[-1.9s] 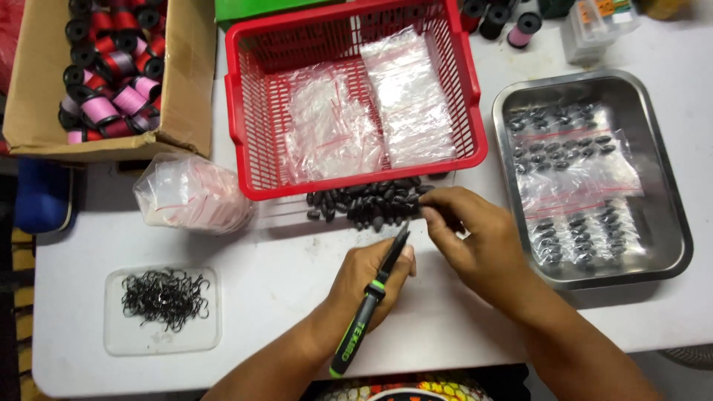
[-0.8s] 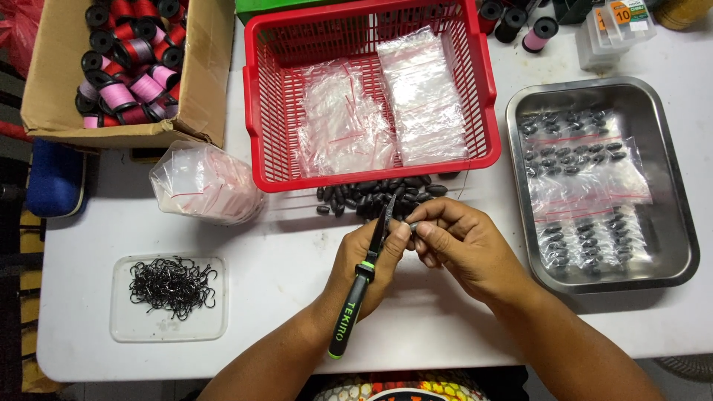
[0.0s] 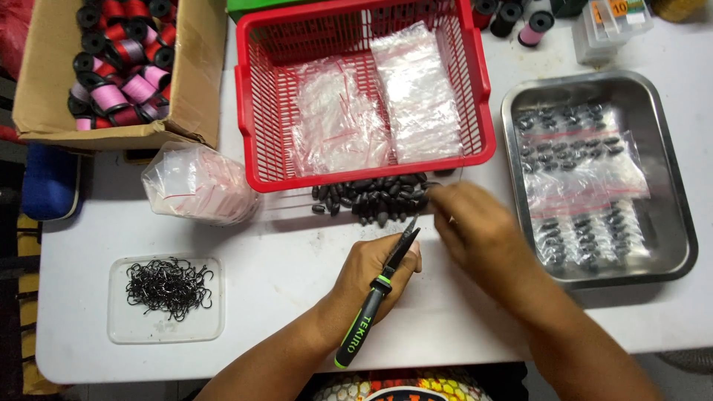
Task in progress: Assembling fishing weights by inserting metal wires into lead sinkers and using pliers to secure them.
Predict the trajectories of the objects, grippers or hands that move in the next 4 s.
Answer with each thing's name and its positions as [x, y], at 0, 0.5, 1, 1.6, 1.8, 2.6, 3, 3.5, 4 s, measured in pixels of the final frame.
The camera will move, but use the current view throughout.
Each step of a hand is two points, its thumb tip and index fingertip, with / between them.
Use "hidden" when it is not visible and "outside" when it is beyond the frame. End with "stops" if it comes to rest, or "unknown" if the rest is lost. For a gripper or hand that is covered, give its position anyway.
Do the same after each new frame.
black and green pliers: [377, 294] [368, 286] [357, 280] [357, 277] [360, 279] [370, 292] [359, 279] stops
oval lead sinker: hidden [426, 205] [408, 224] [412, 223] [413, 224] hidden hidden hidden hidden
oval lead sinker: hidden hidden hidden hidden hidden hidden [418, 214] [407, 225] [409, 223]
left hand: [412, 248]/[409, 276] [405, 238]/[412, 263] [417, 224]/[414, 250] [396, 220]/[404, 253] [399, 223]/[408, 255] [407, 243]/[406, 273] [396, 226]/[403, 256] [408, 216]/[413, 250] [397, 225]/[406, 257]
right hand: [432, 206]/[419, 193] [434, 207]/[421, 203] [416, 220]/[402, 216] [420, 220]/[407, 213] [420, 218]/[410, 213] [416, 217]/[408, 209] [428, 211]/[416, 205] [415, 223]/[403, 215] [418, 220]/[407, 216]

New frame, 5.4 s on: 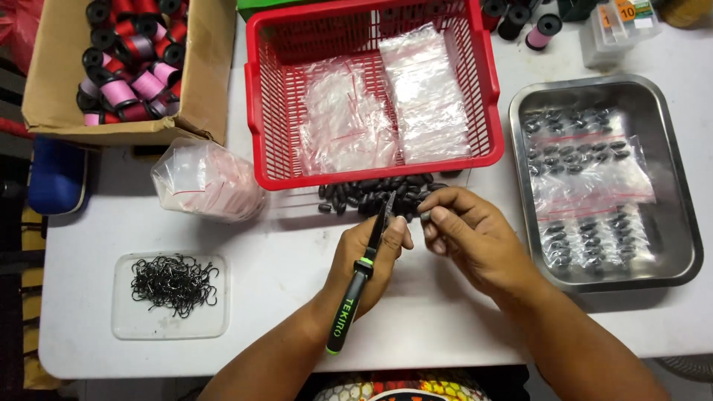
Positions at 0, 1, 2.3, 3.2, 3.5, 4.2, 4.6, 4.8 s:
black and green pliers: [361, 274] [359, 275] [381, 295] [360, 279] [356, 274] [382, 289] stops
oval lead sinker: [426, 216] [413, 229] hidden hidden hidden hidden hidden hidden
oval lead sinker: hidden hidden hidden [414, 225] [413, 228] [422, 239] hidden hidden
left hand: [398, 219]/[409, 250] [401, 216]/[407, 252] [415, 254]/[418, 280] [420, 221]/[417, 250] [404, 215]/[408, 248] [413, 255]/[412, 269] [415, 257]/[415, 271] [415, 252]/[417, 277]
right hand: [436, 210]/[423, 206] [420, 224]/[409, 218] [439, 203]/[433, 194] [420, 222]/[407, 218] [421, 222]/[407, 218] [417, 236]/[403, 226] [424, 232]/[409, 224] [443, 207]/[434, 198]

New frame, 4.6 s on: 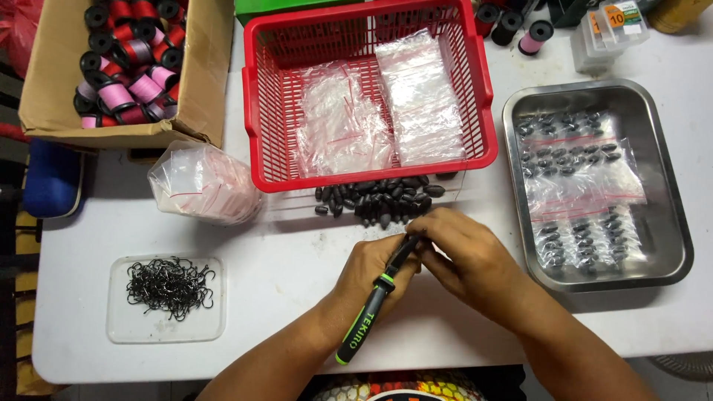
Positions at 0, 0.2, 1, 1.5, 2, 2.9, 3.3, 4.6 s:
black and green pliers: [380, 291] [379, 294] [363, 279] [357, 276] [379, 290] [362, 277] [361, 280] [372, 283]
left hand: [412, 257]/[411, 271] [412, 252]/[413, 276] [417, 228]/[407, 252] [398, 219]/[404, 251] [412, 253]/[405, 273] [400, 222]/[407, 242] [408, 228]/[406, 248] [411, 242]/[401, 265]
right hand: [420, 232]/[406, 224] [439, 207]/[430, 199] [420, 222]/[407, 220] [420, 219]/[406, 217] [418, 232]/[405, 227] [426, 213]/[413, 208] [423, 216]/[406, 216] [419, 221]/[412, 211]

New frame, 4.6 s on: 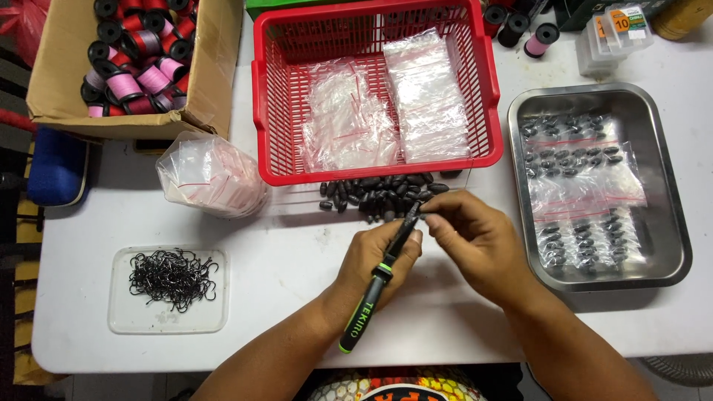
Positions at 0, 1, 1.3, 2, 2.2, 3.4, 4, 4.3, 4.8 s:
black and green pliers: [379, 277] [366, 272] [366, 273] [361, 270] [377, 276] [369, 275] [365, 275] [366, 273] [388, 286]
left hand: [417, 237]/[407, 260] [405, 219]/[409, 239] [425, 220]/[419, 236] [407, 217]/[408, 241] [415, 231]/[413, 251] [406, 223]/[410, 240] [432, 226]/[421, 244] [411, 220]/[412, 245] [414, 252]/[410, 268]
right hand: [427, 217]/[420, 207] [432, 216]/[421, 206] [428, 217]/[417, 210] [424, 229]/[415, 218] [430, 218]/[422, 208] [433, 213]/[423, 206] [425, 222]/[412, 219] [429, 222]/[414, 218] [416, 234]/[408, 222]

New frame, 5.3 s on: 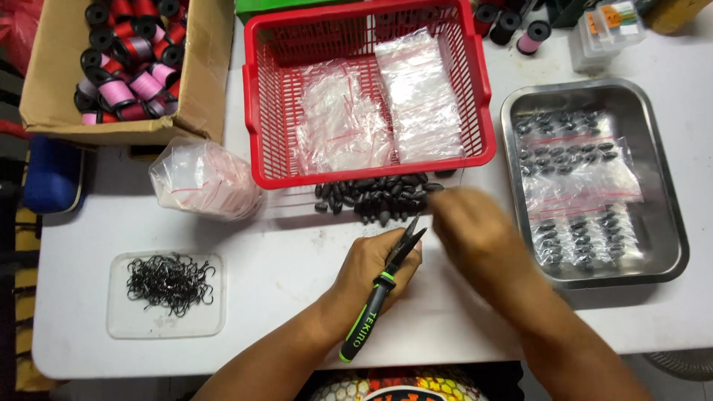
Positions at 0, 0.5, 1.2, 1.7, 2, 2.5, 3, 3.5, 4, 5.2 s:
black and green pliers: [382, 287] [361, 276] [358, 274] [376, 287] [378, 287] [363, 279] [357, 281] [356, 278] [372, 286] [363, 280]
oval lead sinker: hidden hidden hidden hidden hidden [426, 221] [417, 226] [413, 229] [410, 228] hidden
left hand: [413, 253]/[403, 271] [400, 220]/[405, 236] [400, 223]/[402, 241] [405, 247]/[411, 258] [407, 248]/[411, 263] [398, 227]/[407, 238] [411, 230]/[410, 230] [407, 227]/[405, 232] [407, 237]/[408, 258] [399, 226]/[407, 227]
right hand: [432, 205]/[427, 202] [426, 210]/[413, 208] [425, 223]/[412, 217] [403, 234]/[396, 215] [412, 230]/[403, 215] [435, 216]/[424, 208] [422, 221]/[409, 219] [419, 225]/[408, 219] [414, 230]/[401, 220] [444, 219]/[431, 213]

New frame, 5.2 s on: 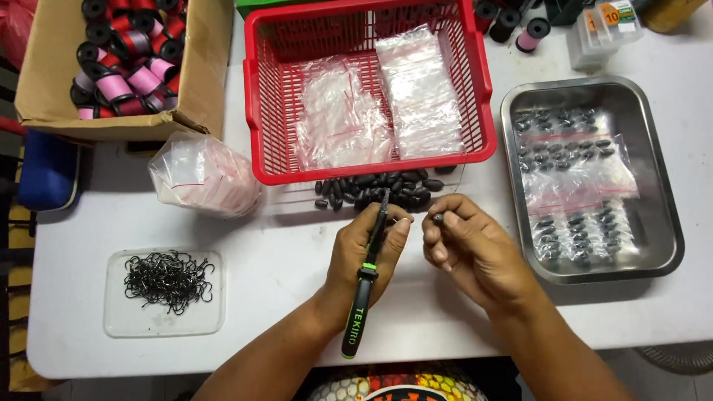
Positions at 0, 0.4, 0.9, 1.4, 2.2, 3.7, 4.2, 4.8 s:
black and green pliers: [367, 275] [364, 278] [363, 276] [376, 286] [376, 289] [378, 282] [377, 284] [366, 278]
oval lead sinker: [438, 218] [423, 227] [420, 232] hidden hidden hidden hidden hidden
oval lead sinker: hidden hidden hidden hidden [433, 188] [434, 217] hidden hidden
left hand: [402, 221]/[410, 222] [426, 228]/[424, 227] [422, 231]/[415, 231] [429, 255]/[420, 250] [427, 255]/[423, 258] [428, 239]/[425, 243] [431, 256]/[429, 261] [413, 231]/[416, 228]
right hand: [446, 214]/[434, 209] [430, 223]/[415, 219] [424, 228]/[412, 220] [406, 236]/[393, 225] [439, 205]/[434, 195] [434, 225]/[431, 205] [430, 203]/[420, 197] [451, 202]/[445, 193]

